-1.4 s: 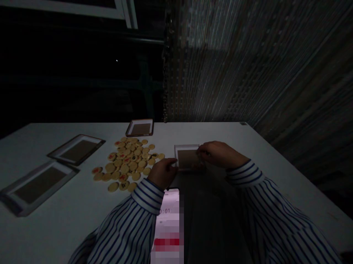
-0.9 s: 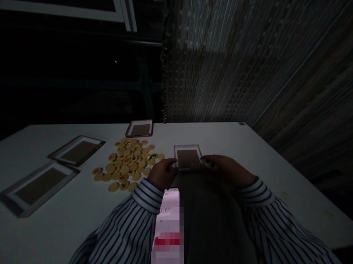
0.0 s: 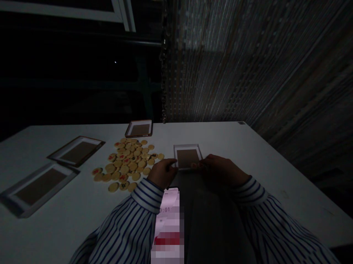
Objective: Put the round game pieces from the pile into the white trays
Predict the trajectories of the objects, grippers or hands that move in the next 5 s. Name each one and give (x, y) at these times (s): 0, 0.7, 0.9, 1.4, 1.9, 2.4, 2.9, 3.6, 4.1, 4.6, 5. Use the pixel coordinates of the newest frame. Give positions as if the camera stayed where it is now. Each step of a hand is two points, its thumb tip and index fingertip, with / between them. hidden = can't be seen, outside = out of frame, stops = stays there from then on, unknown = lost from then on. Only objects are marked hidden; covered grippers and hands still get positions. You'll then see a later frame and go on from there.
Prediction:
left hand: (176, 168)/(176, 160) (175, 168)/(176, 161) (176, 168)/(176, 161) (175, 168)/(176, 161) (175, 164)/(175, 159) (167, 156)/(165, 152) (136, 160)/(136, 156) (115, 167)/(116, 164) (122, 174)/(120, 169) (123, 177)/(125, 172) (124, 178)/(125, 174)
right hand: (203, 169)/(200, 165) (203, 167)/(199, 159) (204, 167)/(199, 159) (205, 168)/(199, 159) (205, 162)/(204, 152) (211, 153)/(209, 146) (212, 151)/(211, 142) (180, 149)/(177, 140) (142, 156)/(140, 148) (131, 165)/(129, 161) (133, 169)/(130, 164)

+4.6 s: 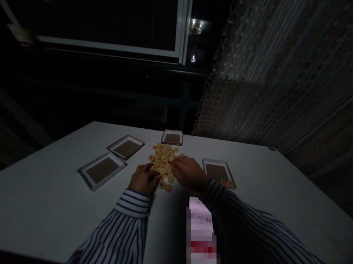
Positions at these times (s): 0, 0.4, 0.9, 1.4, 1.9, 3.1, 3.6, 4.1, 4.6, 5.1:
round wooden game piece with red character: (161, 178) (161, 178) (161, 179) (161, 179) (161, 180) (162, 174) (165, 171) (176, 170) (191, 167) (204, 163)
left hand: (160, 177)/(159, 174) (160, 178)/(159, 175) (160, 180)/(159, 175) (161, 180)/(159, 175) (160, 181)/(160, 175) (162, 176)/(161, 170) (164, 173)/(164, 166) (174, 173)/(175, 166) (189, 170)/(189, 164) (202, 166)/(202, 160)
right hand: (174, 169)/(170, 165) (173, 172)/(170, 168) (173, 172)/(170, 168) (173, 173)/(169, 169) (173, 173)/(169, 169) (173, 171)/(170, 167) (179, 165)/(175, 160) (195, 162)/(191, 157) (208, 160)/(202, 156) (214, 161)/(208, 159)

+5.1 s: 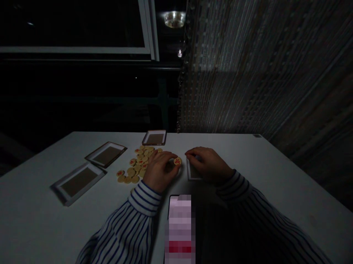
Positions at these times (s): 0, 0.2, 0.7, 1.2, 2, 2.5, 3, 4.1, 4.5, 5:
round wooden game piece with red character: (177, 161) (182, 159) (185, 164) (185, 165) (186, 162) (187, 163) stops
left hand: (178, 164)/(178, 158) (183, 163)/(182, 157) (185, 168)/(186, 160) (188, 168)/(184, 160) (187, 167)/(185, 161) (186, 164)/(186, 161) stops
right hand: (189, 157)/(184, 156) (191, 157)/(186, 157) (192, 159)/(188, 159) (190, 163)/(186, 161) (190, 160)/(187, 160) (191, 162)/(187, 160) (190, 163)/(187, 161) (190, 167)/(185, 165) stops

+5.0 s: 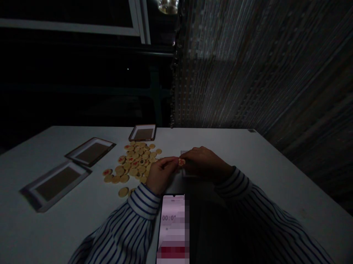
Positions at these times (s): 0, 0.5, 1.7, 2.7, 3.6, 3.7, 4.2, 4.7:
round wooden game piece with red character: (181, 162) (189, 160) (194, 166) hidden hidden hidden hidden hidden
left hand: (180, 161)/(180, 160) (181, 167)/(184, 165) (182, 176)/(186, 173) stops
right hand: (182, 165)/(179, 161) (190, 162)/(188, 159) (195, 169)/(196, 167) (196, 173)/(195, 173) stops

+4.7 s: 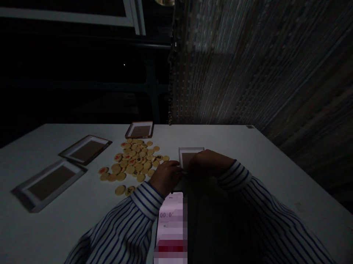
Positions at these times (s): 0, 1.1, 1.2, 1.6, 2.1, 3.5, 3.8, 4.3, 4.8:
left hand: (180, 173)/(184, 171) (181, 173)/(184, 170) (180, 170)/(184, 168) (173, 162)/(175, 160) (164, 155)/(164, 153) (124, 156)/(126, 153) (121, 156)/(123, 154) (119, 156)/(123, 155) (107, 156)/(111, 154)
right hand: (193, 170)/(192, 171) (200, 159)/(200, 161) (200, 158)/(200, 160) (200, 153)/(198, 154) (200, 151)/(196, 151) (195, 148)/(189, 144) (192, 148)/(187, 144) (180, 150)/(175, 144) (162, 151)/(159, 147)

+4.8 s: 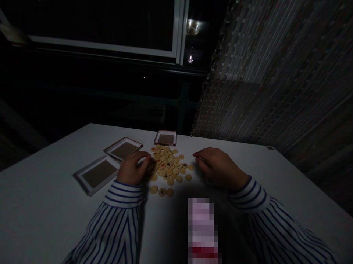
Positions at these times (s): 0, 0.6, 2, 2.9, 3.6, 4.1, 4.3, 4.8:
left hand: (150, 158)/(151, 156) (158, 169)/(159, 163) (162, 177)/(166, 174) (162, 168)/(164, 163) (164, 166)/(164, 163) (165, 166)/(165, 165) (166, 169)/(166, 163) (166, 174)/(166, 166)
right hand: (199, 160)/(193, 156) (176, 163)/(173, 161) (173, 170)/(171, 168) (174, 169)/(170, 166) (171, 167)/(167, 163) (170, 168)/(166, 164) (170, 167)/(166, 165) (170, 168)/(167, 166)

